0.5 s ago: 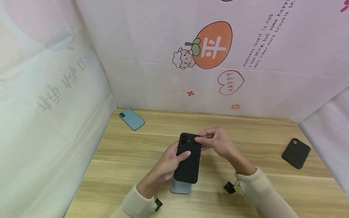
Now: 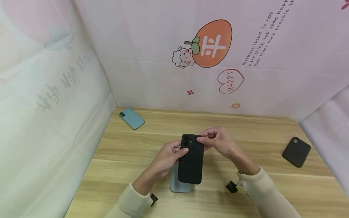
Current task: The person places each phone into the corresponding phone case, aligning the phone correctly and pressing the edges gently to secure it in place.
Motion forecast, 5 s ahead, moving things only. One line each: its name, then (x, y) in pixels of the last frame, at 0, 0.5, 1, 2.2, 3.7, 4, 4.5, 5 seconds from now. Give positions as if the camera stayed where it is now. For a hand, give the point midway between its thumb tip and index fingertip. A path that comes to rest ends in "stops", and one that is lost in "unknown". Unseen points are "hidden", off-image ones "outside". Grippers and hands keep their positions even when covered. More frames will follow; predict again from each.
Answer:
dark phone in a black case: (191, 159) (187, 151) (184, 148) (188, 155) (186, 149) (186, 149) (186, 149) (181, 144)
left hand: (193, 147) (187, 141) (183, 138) (182, 142) (178, 139) (178, 139) (177, 139) (173, 136)
right hand: (201, 140) (197, 146) (194, 152) (201, 151) (204, 143) (205, 143) (204, 142) (200, 150)

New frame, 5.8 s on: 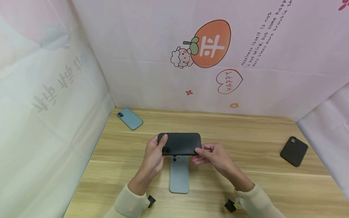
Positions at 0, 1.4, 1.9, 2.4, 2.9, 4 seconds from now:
dark phone in a black case: (180, 144) (179, 144) (180, 145) (183, 152) (184, 163) (159, 165)
left hand: (171, 135) (171, 136) (171, 135) (176, 139) (182, 148) (157, 159)
right hand: (198, 153) (197, 155) (197, 156) (198, 154) (191, 159) (170, 168)

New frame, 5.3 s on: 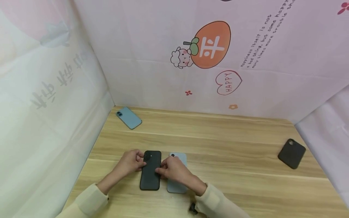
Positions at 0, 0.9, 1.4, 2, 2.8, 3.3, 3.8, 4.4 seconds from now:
light blue phone: (129, 118) (129, 118) (129, 118) (128, 117) (127, 121) (127, 121) (126, 120) (141, 124)
black phone case: (292, 154) (292, 154) (292, 154) (291, 154) (292, 156) (291, 154) (285, 153) (265, 143)
left hand: (148, 161) (130, 122) (134, 118) (131, 119) (127, 122) (125, 119) (123, 117) (141, 119)
right hand: (161, 170) (231, 137) (285, 146) (296, 152) (296, 154) (296, 152) (292, 149) (268, 141)

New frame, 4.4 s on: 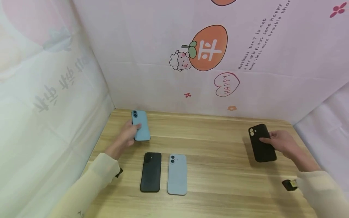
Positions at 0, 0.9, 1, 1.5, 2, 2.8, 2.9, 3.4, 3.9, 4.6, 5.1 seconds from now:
light blue phone: (141, 125) (169, 144) (171, 146) (176, 148) (177, 150) (179, 151) (179, 151) (183, 157) (186, 161) hidden hidden
black phone case: (262, 143) (211, 138) (206, 139) (192, 142) (182, 144) (179, 146) (179, 146) (183, 154) (186, 159) (186, 162) (184, 158)
left hand: (141, 121) (172, 138) (174, 140) (178, 141) (181, 140) (182, 141) (182, 141) (187, 149) (191, 153) (192, 156) (189, 153)
right hand: (267, 142) (214, 134) (210, 136) (197, 139) (187, 140) (185, 141) (187, 139) (193, 130) (189, 138) (188, 138) (193, 140)

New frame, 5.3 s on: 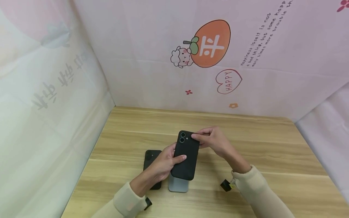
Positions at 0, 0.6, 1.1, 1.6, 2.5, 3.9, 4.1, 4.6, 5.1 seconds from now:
black phone case: (185, 155) (187, 155) (186, 155) (182, 148) (184, 159) (183, 146) (183, 146) (183, 145) (181, 142)
left hand: (191, 151) (192, 150) (188, 146) (182, 141) (182, 142) (174, 134) (174, 134) (173, 133) (171, 131)
right hand: (196, 137) (197, 138) (196, 137) (192, 145) (194, 162) (201, 147) (201, 146) (200, 147) (194, 153)

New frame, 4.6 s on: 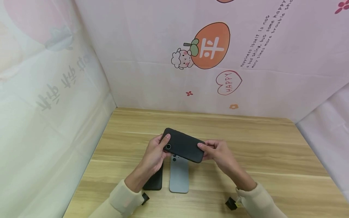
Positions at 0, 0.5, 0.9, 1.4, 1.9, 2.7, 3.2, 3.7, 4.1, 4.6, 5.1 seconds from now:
black phone case: (184, 145) (181, 143) (180, 142) (181, 143) (182, 146) (188, 160) (196, 156) (204, 167) (206, 173) stops
left hand: (174, 133) (172, 132) (171, 132) (171, 133) (175, 134) (187, 144) (195, 155) (202, 166) (204, 171) (203, 170) (200, 174)
right hand: (201, 148) (195, 154) (194, 156) (195, 158) (195, 157) (194, 157) (203, 156) (212, 167) (214, 173) stops

